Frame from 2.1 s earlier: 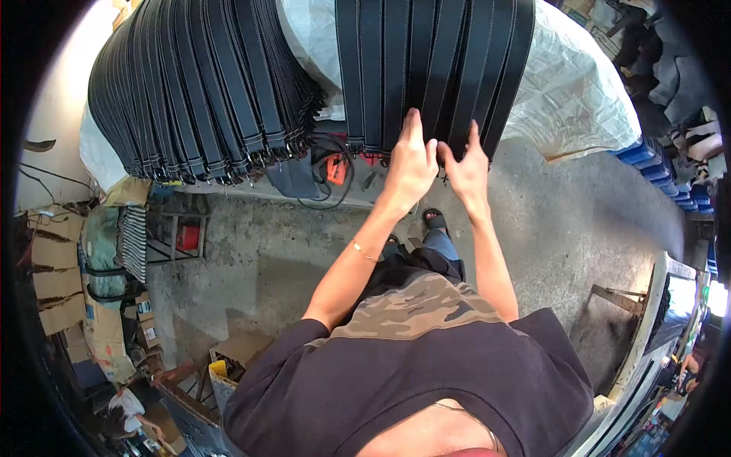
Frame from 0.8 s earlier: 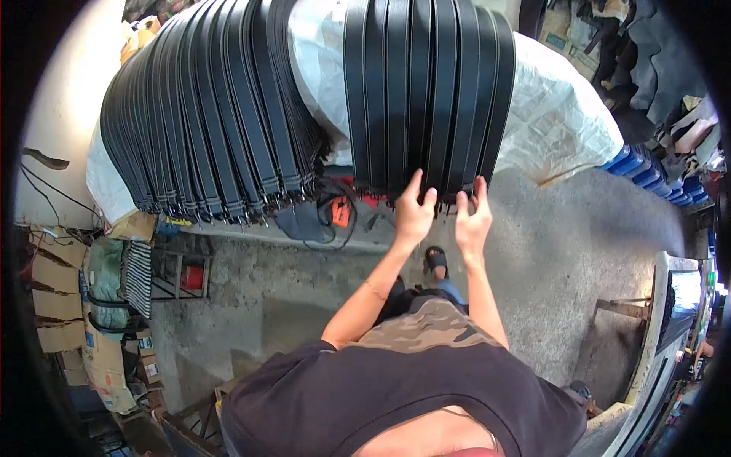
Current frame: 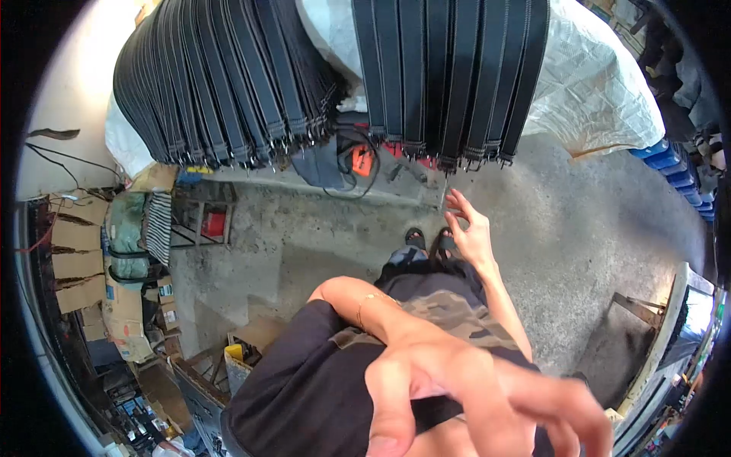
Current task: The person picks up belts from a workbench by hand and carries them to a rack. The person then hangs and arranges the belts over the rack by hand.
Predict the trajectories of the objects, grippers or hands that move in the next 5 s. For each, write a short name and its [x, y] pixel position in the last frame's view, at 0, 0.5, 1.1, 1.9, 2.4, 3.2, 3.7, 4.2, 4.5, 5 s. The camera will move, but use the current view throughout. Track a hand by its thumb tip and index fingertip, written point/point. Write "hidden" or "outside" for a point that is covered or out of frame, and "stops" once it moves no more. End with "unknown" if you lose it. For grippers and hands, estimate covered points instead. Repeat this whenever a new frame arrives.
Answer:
left hand: [370, 446]/outside outside outside outside outside outside outside outside outside outside
right hand: [448, 216]/[454, 189] [500, 285]/[516, 276] [419, 399]/[426, 400] outside outside outside outside [364, 434]/[362, 431] [363, 411]/[363, 407] [357, 404]/[350, 401]

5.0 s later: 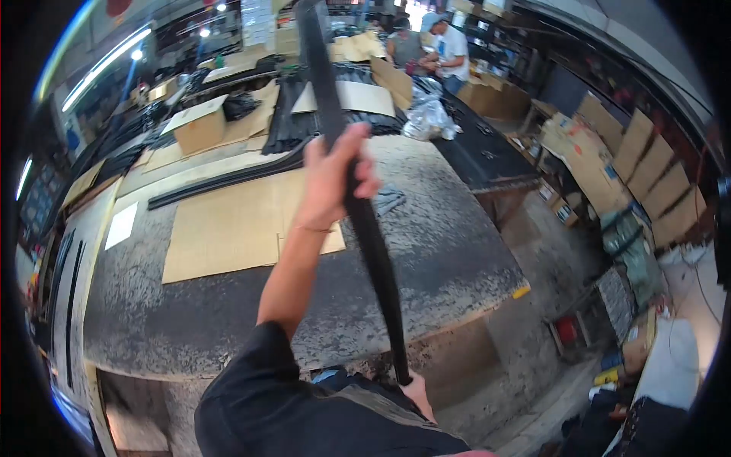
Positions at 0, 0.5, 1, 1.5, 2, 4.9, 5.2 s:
bundle of black belts: [363, 223] [615, 374] hidden hidden hidden hidden hidden
left hand: [361, 125]/[363, 145] [691, 292]/[664, 305] unknown
right hand: [393, 380]/[399, 372] [407, 391]/[428, 380] unknown

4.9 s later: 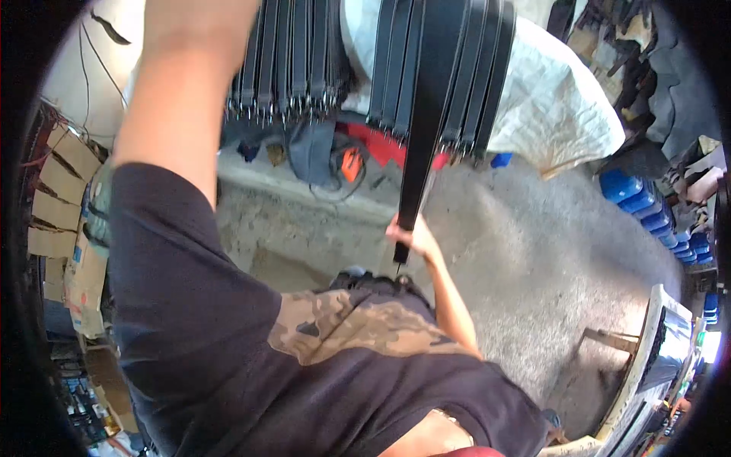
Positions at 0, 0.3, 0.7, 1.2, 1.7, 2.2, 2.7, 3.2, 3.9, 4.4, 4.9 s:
bundle of black belts: hidden [445, 3] [448, 5] [442, 32] [435, 27] [435, 30] [435, 31] [438, 21] [438, 35] stops

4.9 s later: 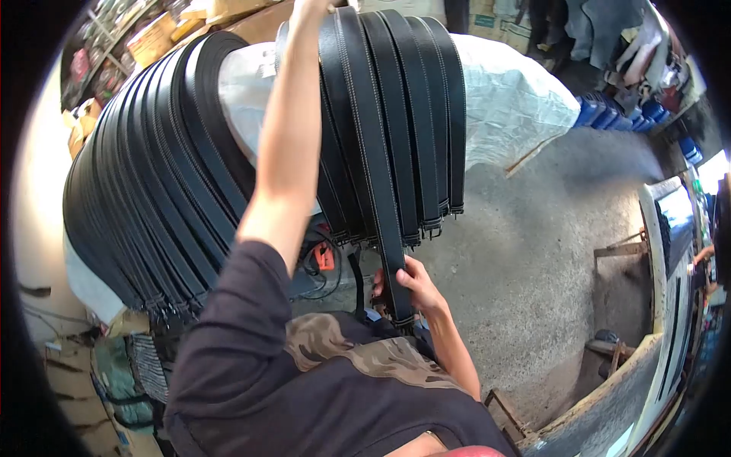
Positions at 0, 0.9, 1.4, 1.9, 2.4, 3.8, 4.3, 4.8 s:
bundle of black belts: [366, 116] [370, 142] [369, 141] hidden hidden [316, 145] hidden hidden

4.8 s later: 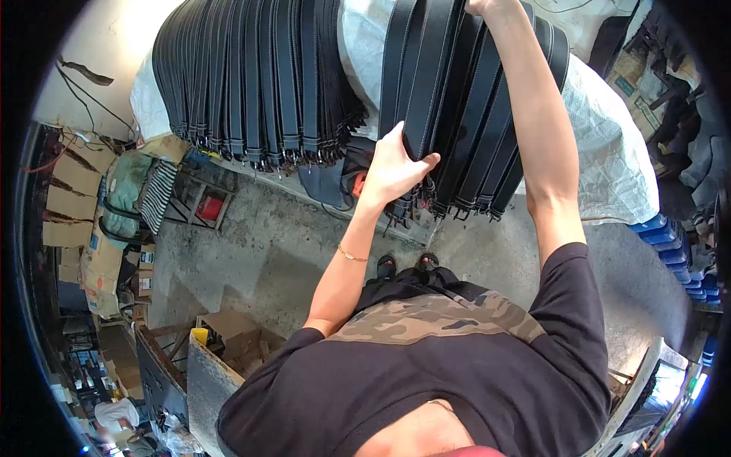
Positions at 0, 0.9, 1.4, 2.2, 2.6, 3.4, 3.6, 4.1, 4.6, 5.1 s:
bundle of black belts: hidden [458, 65] [454, 79] [464, 67] [450, 104] [456, 103] [458, 108] [456, 115] [456, 121] [455, 125]

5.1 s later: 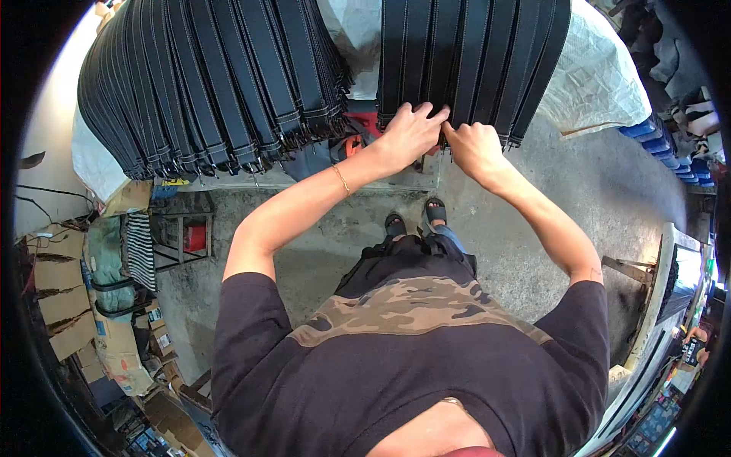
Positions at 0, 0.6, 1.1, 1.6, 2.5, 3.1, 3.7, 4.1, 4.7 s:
bundle of black belts: [466, 59] [467, 52] [466, 49] [464, 56] [473, 56] [490, 46] stops
left hand: [424, 135]/[431, 123] [422, 122]/[436, 106] [424, 131]/[435, 116] [399, 92]/[375, 73] [409, 91]/[389, 78] [422, 112]/[390, 80] [388, 82]/[379, 71] [402, 88]/[374, 68] [419, 43]/[381, 29]
right hand: [447, 143]/[449, 127] [455, 136]/[453, 127] [452, 139]/[457, 137] [454, 155]/[470, 129] [439, 134]/[464, 113] [440, 148]/[443, 133] [431, 156]/[434, 136] [512, 130]/[538, 120] [526, 79]/[550, 72]

